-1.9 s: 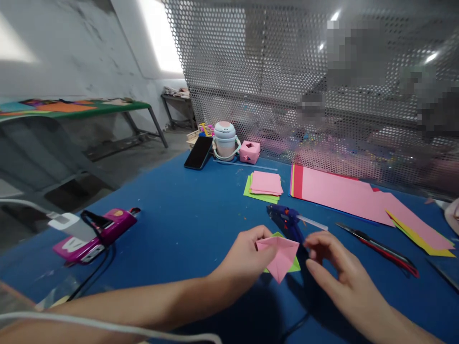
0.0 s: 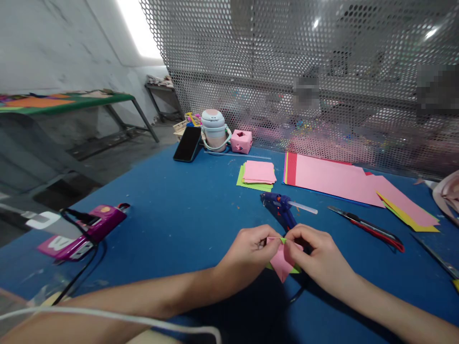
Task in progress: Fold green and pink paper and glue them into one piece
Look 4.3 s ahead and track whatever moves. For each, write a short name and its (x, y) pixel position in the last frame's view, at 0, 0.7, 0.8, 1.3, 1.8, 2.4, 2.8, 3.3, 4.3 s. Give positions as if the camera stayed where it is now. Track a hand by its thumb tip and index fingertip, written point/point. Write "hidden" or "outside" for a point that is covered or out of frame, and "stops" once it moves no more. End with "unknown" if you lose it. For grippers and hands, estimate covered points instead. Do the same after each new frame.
folded pink and green paper piece: (283, 259) (277, 235) (276, 231) (281, 240) (284, 242) (281, 248) (280, 252) (278, 254) (267, 230)
blue hot glue gun: (278, 203) (278, 203) (278, 203) (278, 203) (278, 203) (278, 203) (278, 203) (278, 203) (300, 200)
left hand: (276, 242)/(282, 252) (268, 229)/(265, 230) (267, 227)/(261, 229) (279, 234)/(283, 235) (283, 247)/(289, 231) (278, 241)/(289, 238) (283, 236)/(285, 243) (279, 235)/(284, 244) (265, 218)/(264, 226)
right hand: (291, 243)/(286, 251) (289, 232)/(286, 220) (285, 237)/(286, 230) (293, 235)/(294, 240) (294, 232)/(290, 235) (292, 235)/(288, 241) (286, 236)/(284, 240) (288, 242)/(281, 245) (296, 211)/(290, 214)

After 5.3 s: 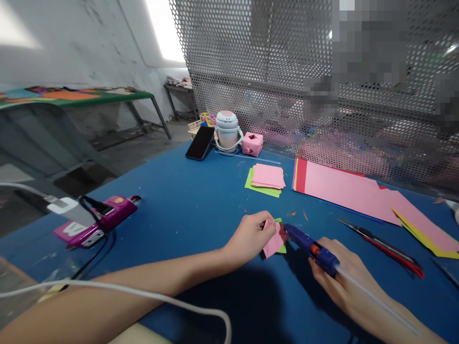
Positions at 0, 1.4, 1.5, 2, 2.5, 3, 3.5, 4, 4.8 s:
folded pink and green paper piece: (274, 238) (275, 237) (275, 238) (277, 239) (276, 239) (276, 237) (275, 237) (280, 242) (292, 269)
blue hot glue gun: (313, 249) (311, 250) (314, 251) (317, 247) (318, 244) (319, 243) (318, 241) (317, 233) (314, 219)
left hand: (275, 224)/(275, 236) (274, 224)/(274, 234) (275, 224)/(273, 235) (276, 225)/(275, 235) (276, 226)/(275, 235) (274, 224)/(274, 234) (273, 223)/(274, 233) (277, 228)/(276, 237) (287, 251)/(290, 258)

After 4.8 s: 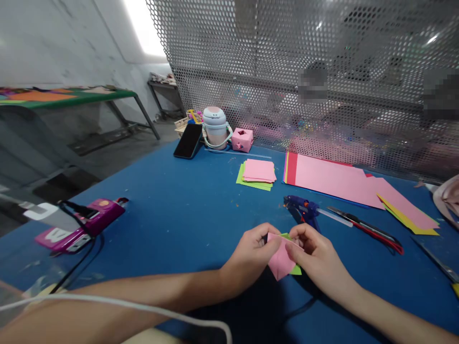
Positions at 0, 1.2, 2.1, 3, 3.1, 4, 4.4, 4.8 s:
folded pink and green paper piece: (283, 256) (280, 266) (281, 264) (285, 261) (284, 256) (269, 224) (271, 228) (271, 230)
blue hot glue gun: (303, 207) (303, 207) (303, 207) (303, 207) (303, 207) (313, 233) (303, 237) (302, 241)
left hand: (278, 240)/(281, 246) (278, 250)/(282, 254) (281, 247)/(283, 254) (287, 245)/(287, 263) (286, 241)/(290, 255) (268, 214)/(262, 228) (270, 215)/(260, 230) (271, 216)/(263, 232)
right hand: (288, 245)/(290, 245) (286, 248)/(288, 257) (291, 248)/(284, 249) (290, 243)/(287, 251) (296, 241)/(292, 249) (307, 239)/(306, 240) (302, 244)/(305, 251) (303, 248)/(305, 254)

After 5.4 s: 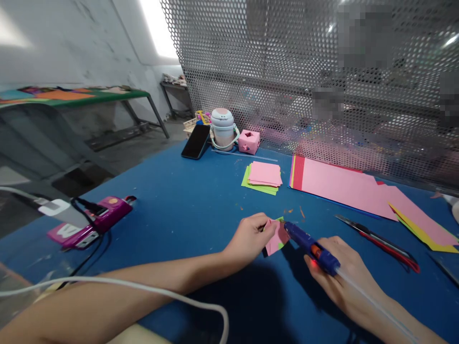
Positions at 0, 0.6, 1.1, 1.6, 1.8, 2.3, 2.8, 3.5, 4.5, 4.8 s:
folded pink and green paper piece: (276, 236) (277, 237) (276, 238) (277, 235) (276, 236) (278, 239) (277, 236) (278, 238) (288, 272) (290, 276)
blue hot glue gun: (313, 249) (314, 249) (314, 247) (321, 244) (319, 244) (317, 248) (321, 246) (316, 222) stops
left hand: (277, 223)/(268, 239) (277, 224)/(269, 240) (278, 224)/(269, 241) (276, 223)/(267, 240) (276, 223)/(267, 239) (280, 226)/(269, 242) (277, 224)/(267, 238) (276, 225)/(270, 236) (287, 249)/(290, 260) (286, 255)/(294, 266)
right hand: (312, 256)/(318, 269) (311, 256)/(318, 268) (313, 255)/(320, 269) (314, 254)/(319, 262) (316, 254)/(317, 259) (312, 256)/(318, 267) (315, 254)/(319, 264) (317, 235)/(319, 240) (301, 262)/(297, 269) (302, 245)/(303, 262)

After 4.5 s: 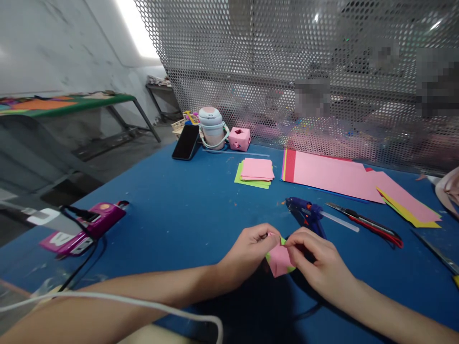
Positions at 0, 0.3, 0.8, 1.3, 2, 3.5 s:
folded pink and green paper piece: (280, 258) (283, 261) (283, 264) (280, 259) (287, 265) (288, 270)
left hand: (279, 237)/(282, 247) (278, 242)/(286, 252) (279, 244)/(286, 255) (277, 239)/(280, 249) (283, 245)/(281, 257) (289, 251)/(277, 259)
right hand: (292, 247)/(288, 254) (292, 232)/(294, 247) (290, 246)/(289, 255) (288, 244)/(283, 247) (292, 247)/(288, 259) (290, 248)/(290, 260)

